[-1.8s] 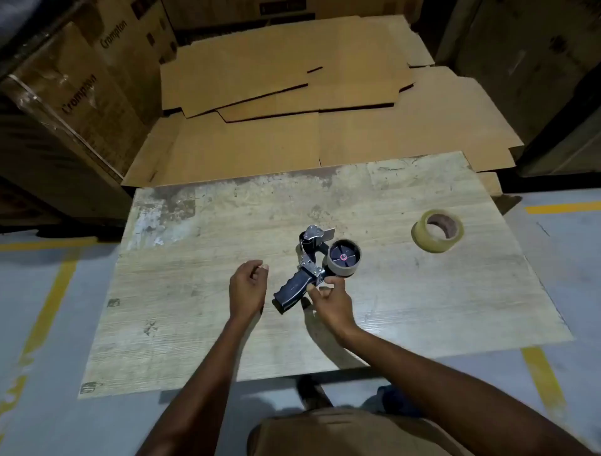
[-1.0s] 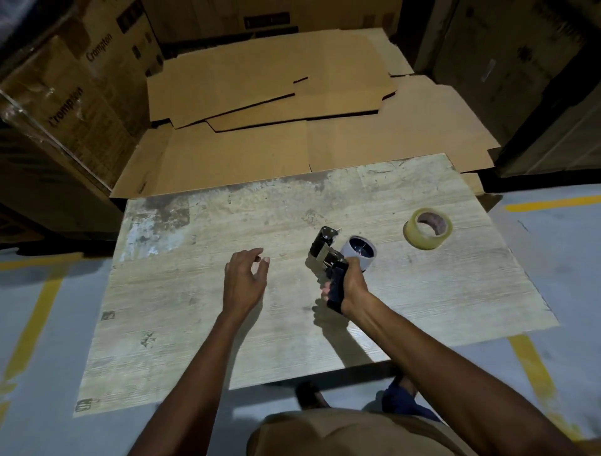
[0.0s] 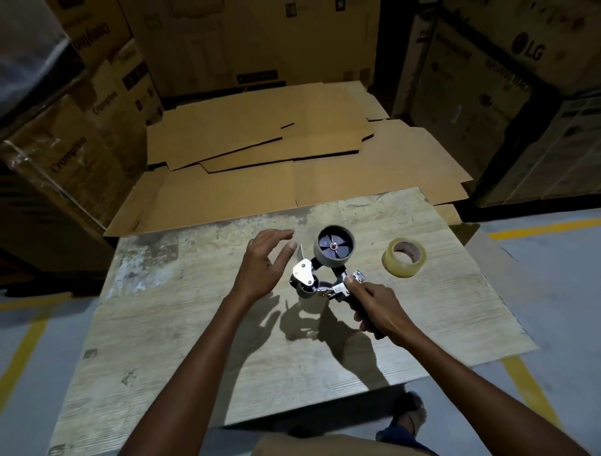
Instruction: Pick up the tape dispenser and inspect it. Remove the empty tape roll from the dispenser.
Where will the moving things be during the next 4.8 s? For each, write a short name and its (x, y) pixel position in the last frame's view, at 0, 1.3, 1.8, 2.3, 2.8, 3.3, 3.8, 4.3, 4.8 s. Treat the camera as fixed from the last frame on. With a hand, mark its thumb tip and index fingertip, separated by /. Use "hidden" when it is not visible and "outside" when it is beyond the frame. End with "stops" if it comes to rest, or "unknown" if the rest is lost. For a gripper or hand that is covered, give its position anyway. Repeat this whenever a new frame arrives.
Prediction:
black handheld tape dispenser: (332, 283) (328, 294) (317, 297) (306, 293) (310, 293) (317, 299) (315, 308) (315, 309) (317, 295)
empty cardboard tape core: (334, 245) (322, 256) (329, 274) (335, 279) (336, 279) (342, 292) (343, 307) (342, 306) (342, 287)
left hand: (293, 244)/(293, 234) (294, 248)/(300, 233) (274, 267)/(268, 248) (268, 284)/(266, 266) (285, 288)/(283, 300) (303, 294)/(294, 321) (306, 273)/(299, 298) (316, 271)/(299, 299) (316, 259)/(303, 292)
right hand: (347, 275)/(352, 306) (341, 286)/(352, 313) (324, 292)/(325, 327) (309, 292)/(296, 316) (361, 294)/(362, 292) (364, 301)/(367, 285) (353, 307)/(360, 289) (332, 322)/(346, 280) (336, 300)/(346, 270)

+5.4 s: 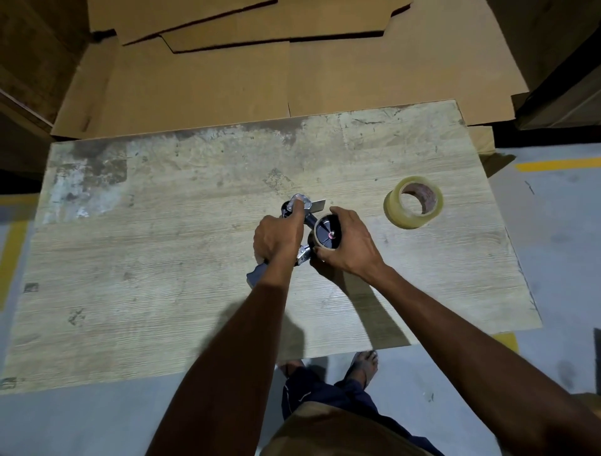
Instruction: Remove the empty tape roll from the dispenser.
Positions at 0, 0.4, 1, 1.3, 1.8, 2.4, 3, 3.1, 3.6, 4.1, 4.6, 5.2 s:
empty cardboard tape core: (329, 234) (332, 237) (336, 236) (336, 236) (336, 241) (334, 241) (335, 246) (334, 246) (334, 242) (336, 246) (338, 248) (343, 245)
left hand: (300, 198)/(284, 229) (303, 196)/(289, 234) (307, 194)/(291, 233) (306, 194)/(290, 232) (312, 197)/(290, 231) (311, 201)/(289, 241) (321, 196)/(295, 235) (322, 196)/(294, 235) (321, 195)/(295, 232) (322, 196)/(296, 232) (320, 200)/(292, 228) (298, 219)/(278, 260)
right hand: (315, 250)/(332, 211) (315, 253)/(337, 211) (319, 252)/(346, 228) (321, 253)/(349, 229) (321, 258)/(344, 222) (316, 256)/(338, 226) (324, 264)/(332, 225) (324, 265)/(333, 228) (320, 257)/(339, 229) (325, 264)/(335, 225) (325, 265)/(341, 232) (324, 261)/(348, 227)

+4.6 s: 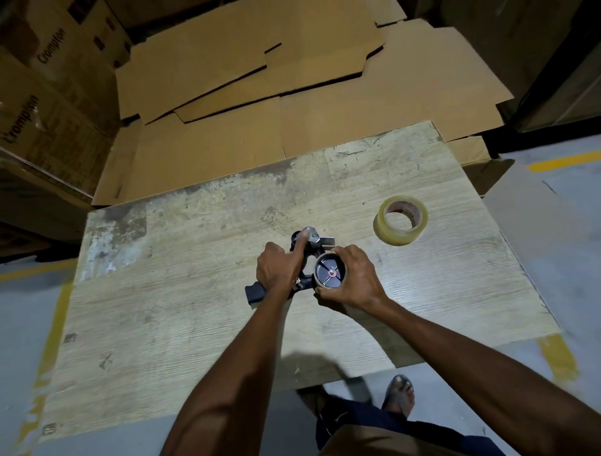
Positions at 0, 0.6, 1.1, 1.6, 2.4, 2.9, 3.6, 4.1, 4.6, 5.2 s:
black handheld tape dispenser: (300, 272) (291, 269) (272, 268) (254, 261) (241, 263) (243, 264) (237, 265) (232, 268) (251, 284) (244, 287)
empty cardboard tape core: (330, 272) (330, 268) (312, 264) (294, 252) (289, 250) (291, 248) (279, 255) (272, 258) (289, 273) (282, 275)
left hand: (305, 229)/(286, 258) (281, 248)/(272, 289) (264, 307)/(264, 314) (250, 270)/(250, 294) (255, 263)/(242, 296) (257, 267)/(249, 292) (238, 258)/(236, 299) (225, 261)/(221, 299) (249, 274)/(248, 313) (240, 250)/(247, 297)
right hand: (318, 289)/(332, 256) (313, 285)/(334, 250) (293, 279)/(319, 245) (278, 271)/(302, 228) (274, 266)/(295, 230) (273, 258)/(299, 235) (271, 275)/(280, 229) (266, 279)/(273, 232) (282, 293)/(287, 247) (272, 297)/(281, 249)

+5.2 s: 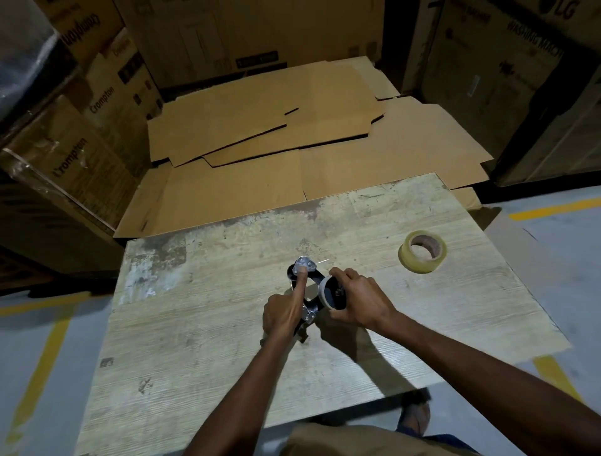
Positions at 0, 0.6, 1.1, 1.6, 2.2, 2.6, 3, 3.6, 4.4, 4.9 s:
black handheld tape dispenser: (304, 302) (301, 302) (297, 293) (294, 286) (279, 291) (275, 295) (278, 299) (296, 311) (295, 312) (308, 317)
empty cardboard tape core: (334, 292) (332, 295) (328, 288) (326, 281) (309, 290) (304, 297) (306, 298) (323, 307) (321, 310) (341, 311)
left hand: (305, 267)/(303, 313) (309, 263)/(298, 306) (304, 253)/(293, 299) (304, 245)/(291, 290) (284, 248)/(277, 294) (283, 255)/(271, 299) (283, 259)/(273, 302) (307, 269)/(292, 308) (304, 271)/(289, 311) (299, 274)/(291, 310)
right hand: (327, 312)/(331, 270) (326, 315)/(330, 273) (318, 301)/(332, 265) (312, 290)/(329, 259) (306, 306)/(304, 266) (296, 315)/(299, 273) (294, 317)/(304, 276) (312, 321)/(324, 290) (309, 320)/(321, 291) (332, 321)/(337, 285)

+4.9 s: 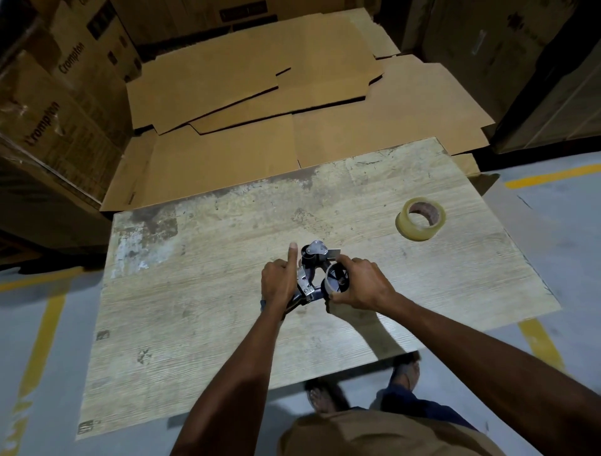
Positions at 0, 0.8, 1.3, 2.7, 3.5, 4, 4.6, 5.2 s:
left hand: (295, 244)/(287, 279) (307, 239)/(303, 274) (317, 238)/(304, 275) (315, 239)/(303, 272) (319, 238)/(302, 270) (319, 240)/(305, 270) stops
right hand: (329, 290)/(334, 254) (341, 301)/(348, 260) (332, 293)/(343, 256) (332, 286)/(350, 263) (335, 291)/(339, 257) (353, 266)/(361, 259) (357, 274)/(351, 268) (357, 269)/(353, 263)

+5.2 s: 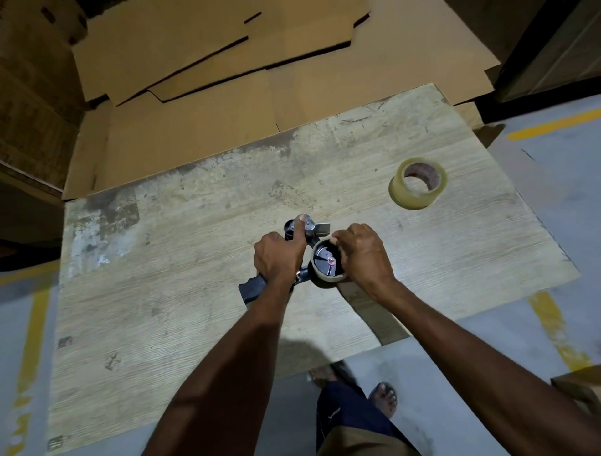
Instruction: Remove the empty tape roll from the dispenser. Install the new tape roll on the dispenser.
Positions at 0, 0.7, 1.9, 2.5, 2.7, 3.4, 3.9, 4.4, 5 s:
empty cardboard tape core: (330, 260) (331, 257) (329, 258) (332, 255) (332, 255) (348, 234) (432, 235) (463, 232) (453, 239)
right hand: (345, 248)/(341, 241) (330, 295)/(333, 282) (350, 253)/(350, 252) (342, 281)/(337, 273) (343, 274)/(339, 271) (364, 217)/(366, 227) (454, 225)/(449, 234) (479, 229)/(478, 243) (405, 190)/(448, 150)

